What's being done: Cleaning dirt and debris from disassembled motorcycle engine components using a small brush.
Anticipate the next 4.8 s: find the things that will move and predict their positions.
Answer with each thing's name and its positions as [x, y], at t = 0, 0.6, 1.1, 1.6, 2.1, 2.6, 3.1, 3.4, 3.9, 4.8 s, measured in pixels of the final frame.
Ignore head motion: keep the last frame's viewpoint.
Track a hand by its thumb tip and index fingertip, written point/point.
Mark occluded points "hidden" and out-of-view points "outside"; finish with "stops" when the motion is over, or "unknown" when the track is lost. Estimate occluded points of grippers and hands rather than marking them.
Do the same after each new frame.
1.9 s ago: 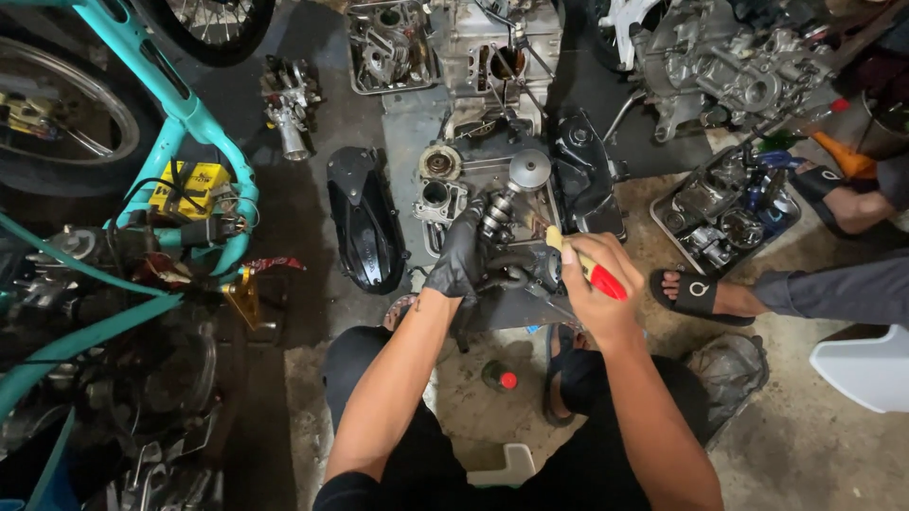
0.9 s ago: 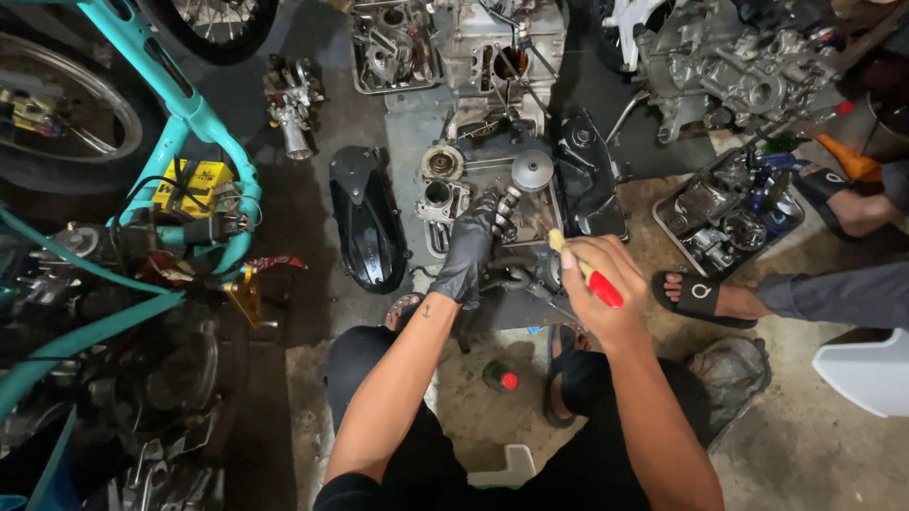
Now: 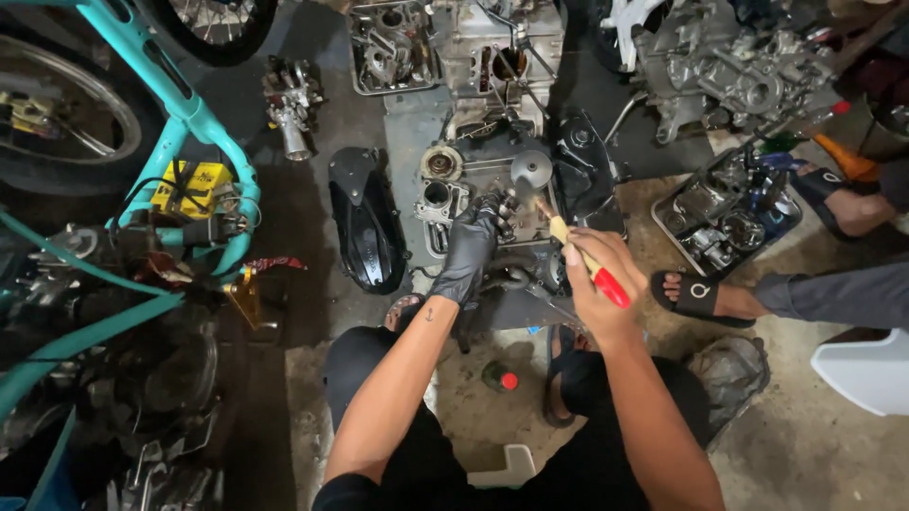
wooden paintbrush with red handle tip: [571, 243] [564, 245] [561, 250] [557, 252] [570, 254] [583, 251] [590, 245] [585, 233] [555, 245] [550, 255]
metal camshaft: [506, 212] [504, 209] [499, 217] [499, 215] [493, 214] [488, 220] [472, 215] [484, 217] [483, 224] [482, 208]
left hand: [492, 204]/[504, 194] [476, 206]/[488, 198] [486, 200]/[488, 194] [495, 207]/[501, 194] [474, 201]/[480, 196] [460, 202]/[474, 202] [450, 201]/[463, 197] [479, 218]/[495, 222] [477, 209]/[495, 219] [463, 194]/[475, 200]
right hand: [567, 243]/[566, 240] [560, 244]/[556, 238] [557, 249]/[555, 246] [555, 250]/[553, 249] [574, 246]/[573, 248] [590, 242]/[584, 247] [596, 237]/[589, 236] [586, 236]/[585, 228] [550, 248]/[553, 239] [549, 258]/[546, 253]

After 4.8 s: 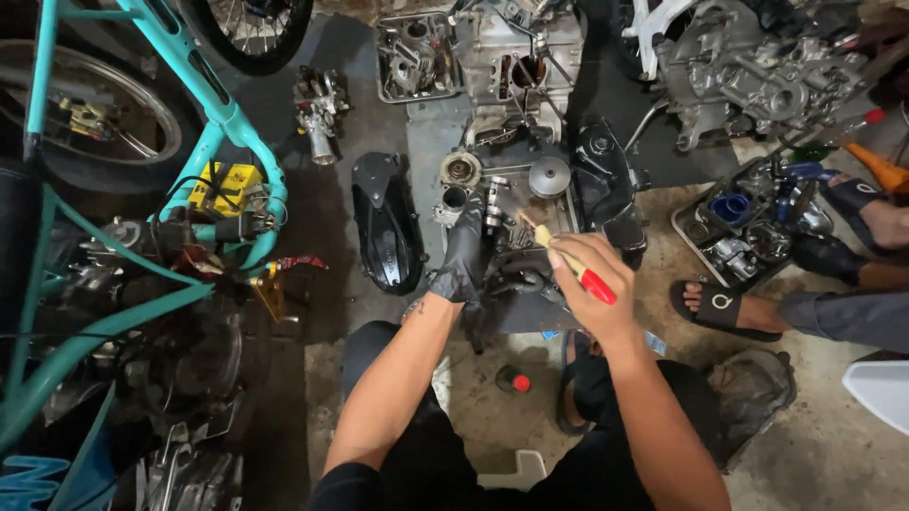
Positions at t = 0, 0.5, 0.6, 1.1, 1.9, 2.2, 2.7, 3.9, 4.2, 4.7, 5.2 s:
wooden paintbrush with red handle tip: [555, 248] [553, 255] [557, 254] [545, 258] [547, 258] [550, 256] [588, 240] [614, 235] [610, 233] [580, 244] [608, 242]
metal camshaft: [494, 207] [486, 204] [488, 204] [489, 201] [492, 201] [492, 203] [486, 201] [495, 216] [493, 218] [501, 221] [506, 223]
left hand: [477, 194]/[488, 199] [480, 197]/[494, 191] [481, 199]/[495, 192] [484, 203]/[491, 186] [483, 191]/[481, 180] [484, 195]/[485, 185] [479, 197]/[490, 186] [475, 190]/[487, 202] [481, 186]/[482, 208] [486, 216]/[512, 222] [500, 221]/[481, 229]
right hand: [554, 251]/[551, 246] [550, 260]/[542, 256] [555, 259]/[546, 254] [544, 265]/[536, 264] [547, 266]/[537, 263] [552, 267]/[539, 263] [583, 246]/[583, 241] [630, 242]/[632, 232] [633, 225]/[627, 227] [585, 242]/[590, 233] [611, 229]/[620, 238]

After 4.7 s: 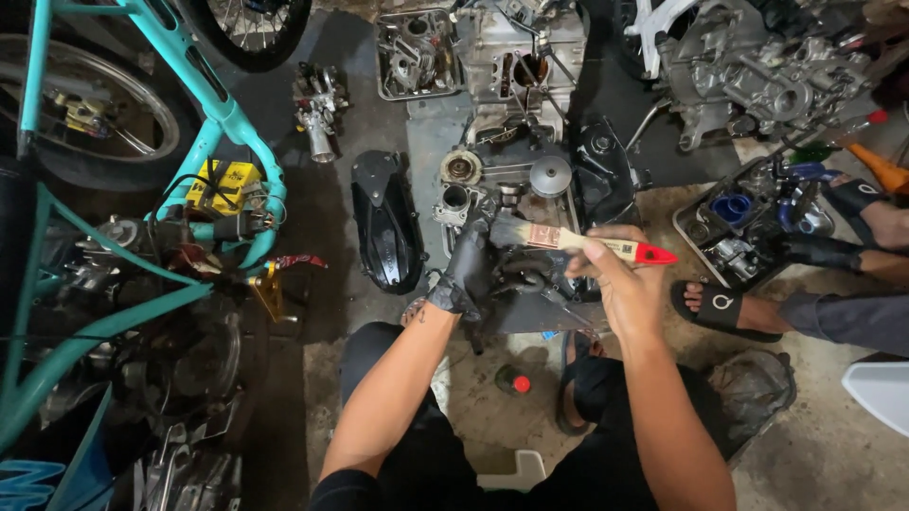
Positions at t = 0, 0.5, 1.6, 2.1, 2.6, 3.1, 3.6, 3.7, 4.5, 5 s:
wooden paintbrush with red handle tip: [584, 244] [612, 243] [590, 250] [591, 252] [599, 240] [589, 256] [601, 253] [591, 255] [603, 252] [586, 257]
left hand: [489, 215]/[516, 221] [503, 220]/[484, 228] [488, 231]/[502, 233] [498, 227]/[512, 225] [495, 212]/[489, 216] [496, 214]/[512, 217] [493, 213]/[508, 212] [494, 213]/[509, 211] [492, 210]/[505, 202] [492, 209]/[504, 196]
right hand: [590, 243]/[595, 233] [616, 230]/[625, 239] [587, 241]/[595, 242] [586, 244]/[593, 246] [594, 231]/[602, 236] [588, 240]/[596, 244] [602, 243]/[606, 247] [587, 247]/[594, 251] [596, 245]/[601, 248] [575, 251]/[583, 255]

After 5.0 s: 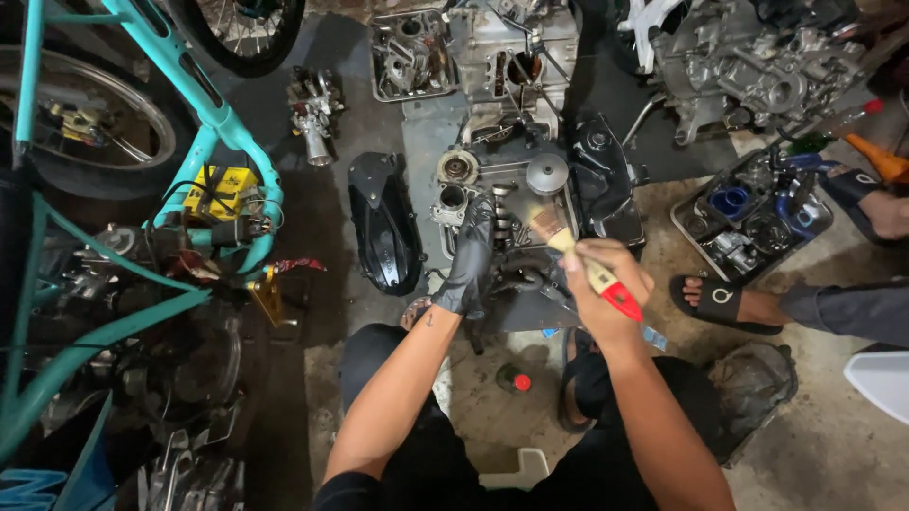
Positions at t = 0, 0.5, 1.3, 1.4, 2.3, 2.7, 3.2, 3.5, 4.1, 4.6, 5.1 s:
wooden paintbrush with red handle tip: [579, 255] [565, 256] [607, 243] [610, 242] [596, 265] [602, 262] [605, 260] [611, 263] [610, 259] [628, 263] [636, 251]
metal camshaft: [501, 217] [505, 220] [499, 225] [496, 229] [498, 238] [499, 238] [500, 241] [500, 242] [501, 242] [509, 242] [504, 235]
left hand: [485, 209]/[497, 196] [492, 224]/[491, 201] [492, 197]/[489, 219] [485, 185]/[485, 222] [483, 214]/[498, 225] [491, 212]/[504, 224] [497, 209]/[503, 245] [498, 206]/[493, 249] [499, 212]/[501, 250] [501, 218]/[507, 241] [489, 215]/[502, 205]
right hand: [568, 250]/[576, 253] [560, 253]/[567, 253] [612, 240]/[618, 239] [618, 241]/[626, 239] [601, 265]/[610, 259] [603, 261]/[611, 260] [605, 255]/[616, 253] [621, 257]/[627, 248] [617, 256]/[624, 251] [624, 258]/[630, 251] [640, 245]/[645, 241]

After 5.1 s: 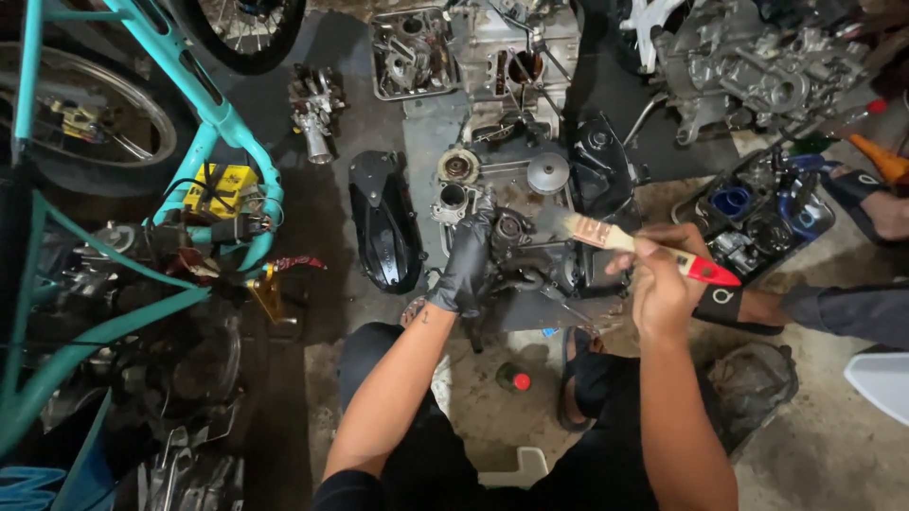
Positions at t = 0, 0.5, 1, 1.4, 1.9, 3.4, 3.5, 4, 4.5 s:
wooden paintbrush with red handle tip: [636, 248] [608, 250] [602, 252] [602, 254] [600, 257] [609, 242] [591, 245] [577, 248] [572, 249]
metal camshaft: [504, 233] [502, 235] [505, 233] [506, 233] [509, 232] [505, 225] [506, 226] [495, 218] [493, 218]
left hand: [489, 212]/[503, 203] [503, 222]/[501, 235] [495, 219]/[512, 231] [489, 218]/[509, 229] [490, 211]/[496, 205] [486, 198]/[511, 218] [485, 196]/[510, 220] [477, 205]/[491, 220] [479, 202]/[498, 217]
right hand: [641, 243]/[646, 238] [605, 239]/[611, 242] [602, 238]/[609, 245] [597, 240]/[605, 254] [598, 239]/[602, 254] [607, 234]/[614, 235] [586, 246]/[593, 240] [575, 256]/[572, 250] [569, 260]/[567, 254]

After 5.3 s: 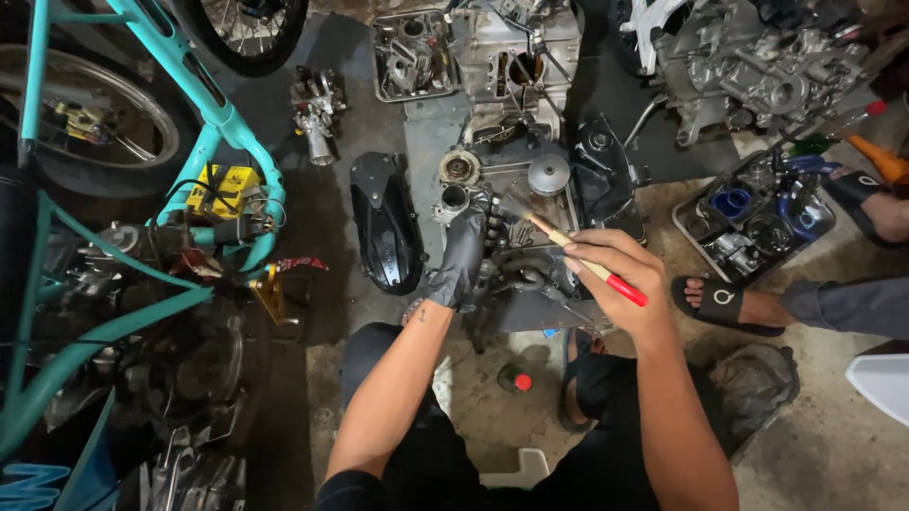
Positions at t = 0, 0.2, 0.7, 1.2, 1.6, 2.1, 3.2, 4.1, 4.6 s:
wooden paintbrush with red handle tip: [572, 251] [579, 250] [582, 254] [576, 252] [601, 251] [602, 247] [626, 249] [622, 250] [612, 242]
metal camshaft: [493, 223] [495, 222] [494, 222] [496, 231] [496, 232] [497, 233] [503, 237] stops
left hand: [485, 212]/[491, 220] [482, 211]/[498, 217] [479, 196]/[491, 210] [492, 201]/[503, 228] [481, 206]/[494, 210] [486, 221]/[494, 216] [496, 226]/[499, 248] [497, 224]/[502, 251] [502, 212]/[500, 229]
right hand: [572, 258]/[569, 253] [577, 258]/[572, 252] [577, 263]/[574, 258] [573, 260]/[573, 256] [602, 251]/[604, 242] [605, 246]/[610, 241] [628, 244]/[633, 238] [627, 243]/[630, 237] [608, 235]/[613, 229]

